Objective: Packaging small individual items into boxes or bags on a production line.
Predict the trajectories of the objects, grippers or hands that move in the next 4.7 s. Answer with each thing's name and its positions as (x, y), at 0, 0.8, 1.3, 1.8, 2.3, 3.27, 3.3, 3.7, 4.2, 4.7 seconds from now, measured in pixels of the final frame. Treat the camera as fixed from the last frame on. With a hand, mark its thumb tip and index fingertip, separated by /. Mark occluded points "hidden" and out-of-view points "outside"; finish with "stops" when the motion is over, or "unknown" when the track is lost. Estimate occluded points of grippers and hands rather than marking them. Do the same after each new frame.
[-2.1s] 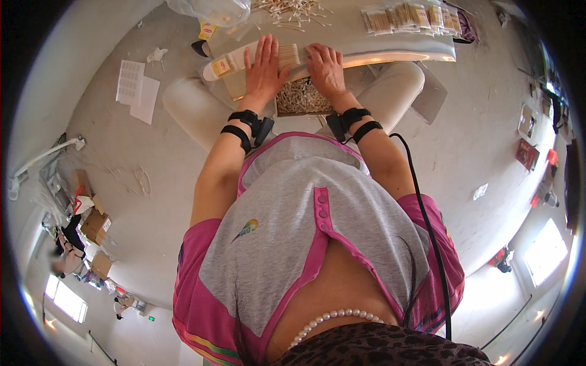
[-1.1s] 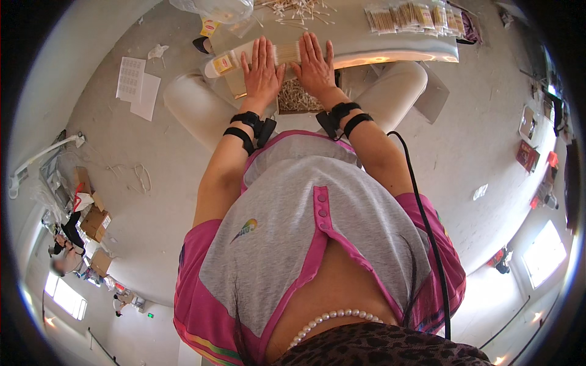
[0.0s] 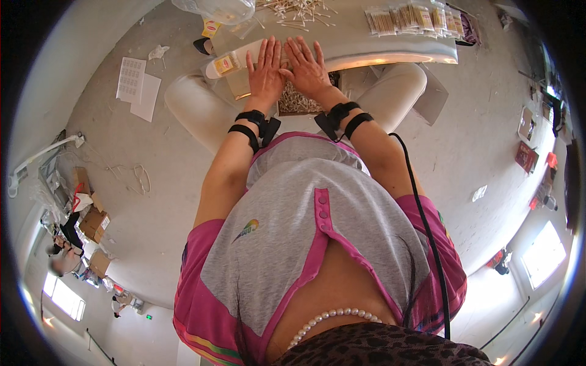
clear bag with white card and yellow label: (234, 60) (238, 56) (238, 57) (237, 59) (238, 59) (241, 59) (240, 59) (239, 60) (247, 59) (247, 59)
flat row of cotton swabs: (284, 55) (285, 53) (251, 52) (247, 56) (247, 57) stops
left hand: (287, 63)/(280, 41) (254, 84)/(236, 63) (242, 83)/(219, 68) (246, 70)/(224, 54) unknown
right hand: (278, 70)/(285, 43) (277, 68)/(289, 41) (251, 66)/(257, 38) (249, 69)/(255, 41) (250, 71)/(256, 43) (243, 73)/(245, 45) (243, 72)/(245, 46) (242, 72)/(246, 44) stops

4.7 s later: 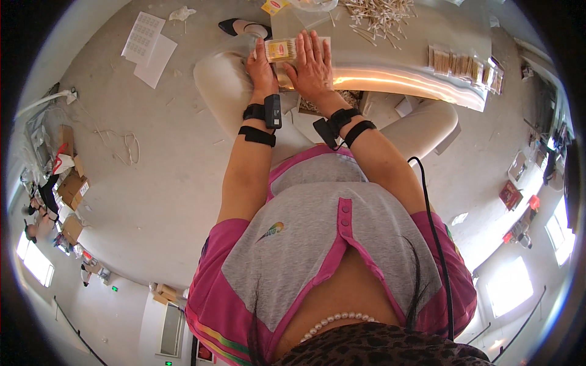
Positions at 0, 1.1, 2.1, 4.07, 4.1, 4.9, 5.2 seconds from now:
clear bag with white card and yellow label: (289, 48) (285, 49) (287, 50) (291, 45) (290, 45) (295, 36) (295, 36)
left hand: (257, 41)/(266, 44) (246, 45)/(258, 50) (251, 45)/(258, 55) (248, 41)/(260, 50) (247, 42)/(260, 50) (290, 47)/(277, 46) (291, 48)/(278, 47)
right hand: (283, 64)/(299, 34) (290, 64)/(306, 33) (288, 66)/(304, 35) (298, 63)/(300, 46) (299, 62)/(301, 47) (304, 49)/(305, 44) (305, 48)/(306, 45)

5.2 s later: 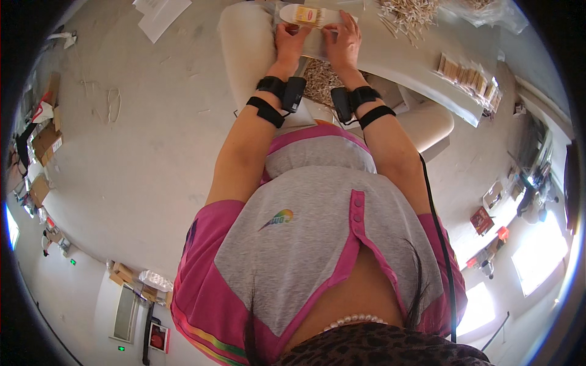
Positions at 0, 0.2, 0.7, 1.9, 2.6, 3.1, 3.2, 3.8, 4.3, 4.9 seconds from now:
left hand: (310, 26)/(297, 23) (310, 26)/(295, 24) (311, 26)/(297, 26) (310, 27)/(295, 27) (289, 22)/(294, 29) stops

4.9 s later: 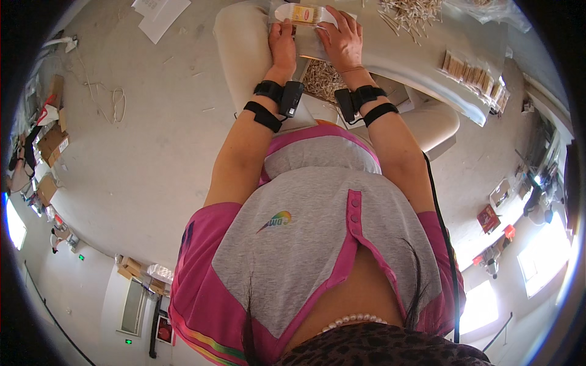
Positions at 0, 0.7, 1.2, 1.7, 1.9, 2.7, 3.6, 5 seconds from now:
left hand: (285, 20)/(292, 23) (285, 21)/(291, 25) (285, 20)/(292, 24) (285, 20)/(292, 24) (283, 20)/(292, 23) (282, 22)/(289, 22) (279, 16)/(290, 16) (278, 12)/(286, 9)
right hand: (318, 29)/(320, 23) (317, 28)/(322, 22) (319, 29)/(321, 23) (317, 29)/(320, 24) (318, 29)/(320, 24) (321, 31)/(324, 26) (309, 41)/(325, 19) (298, 35)/(305, 9)

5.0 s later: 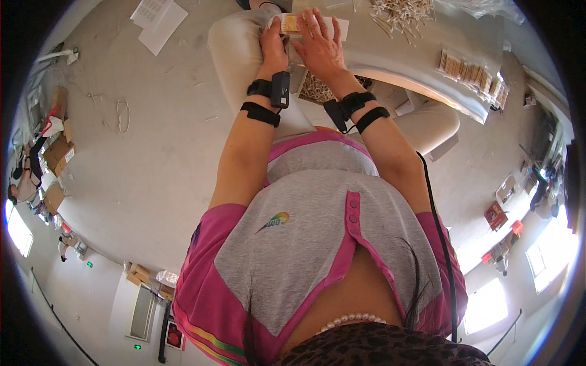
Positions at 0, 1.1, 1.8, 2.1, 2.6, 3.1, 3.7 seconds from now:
clear bag with white card and yellow label: (299, 25) (295, 24) (304, 24) (313, 25) stops
small bunch of cotton swabs: hidden hidden hidden hidden (364, 22) (357, 45) (354, 57)
left hand: (272, 20)/(280, 17) (276, 20)/(283, 18) (277, 23)/(276, 18) (299, 27)/(285, 9) (357, 24)/(363, 13) (349, 44)/(348, 41) (349, 57)/(350, 53)
right hand: (293, 42)/(299, 16) (287, 40)/(296, 11) (289, 45)/(297, 16) (335, 50)/(341, 33) (389, 48)/(397, 40) (388, 39)/(391, 36) (366, 51)/(368, 48)

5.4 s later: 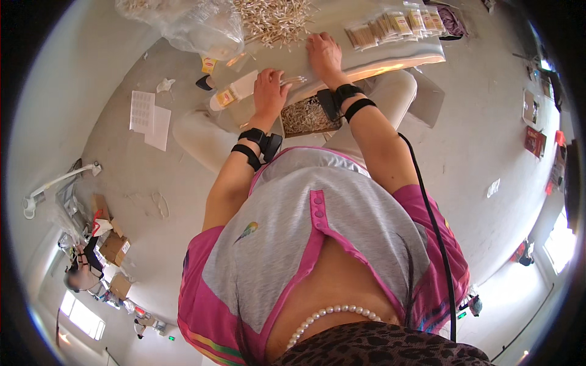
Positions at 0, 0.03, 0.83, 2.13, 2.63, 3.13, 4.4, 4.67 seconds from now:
right hand: (309, 44)/(310, 40) (309, 44)/(309, 39) (296, 63)/(298, 57) (305, 60)/(307, 58) (303, 44)/(308, 42) (318, 61)/(321, 60) (304, 49)/(305, 48) (312, 60)/(312, 58)

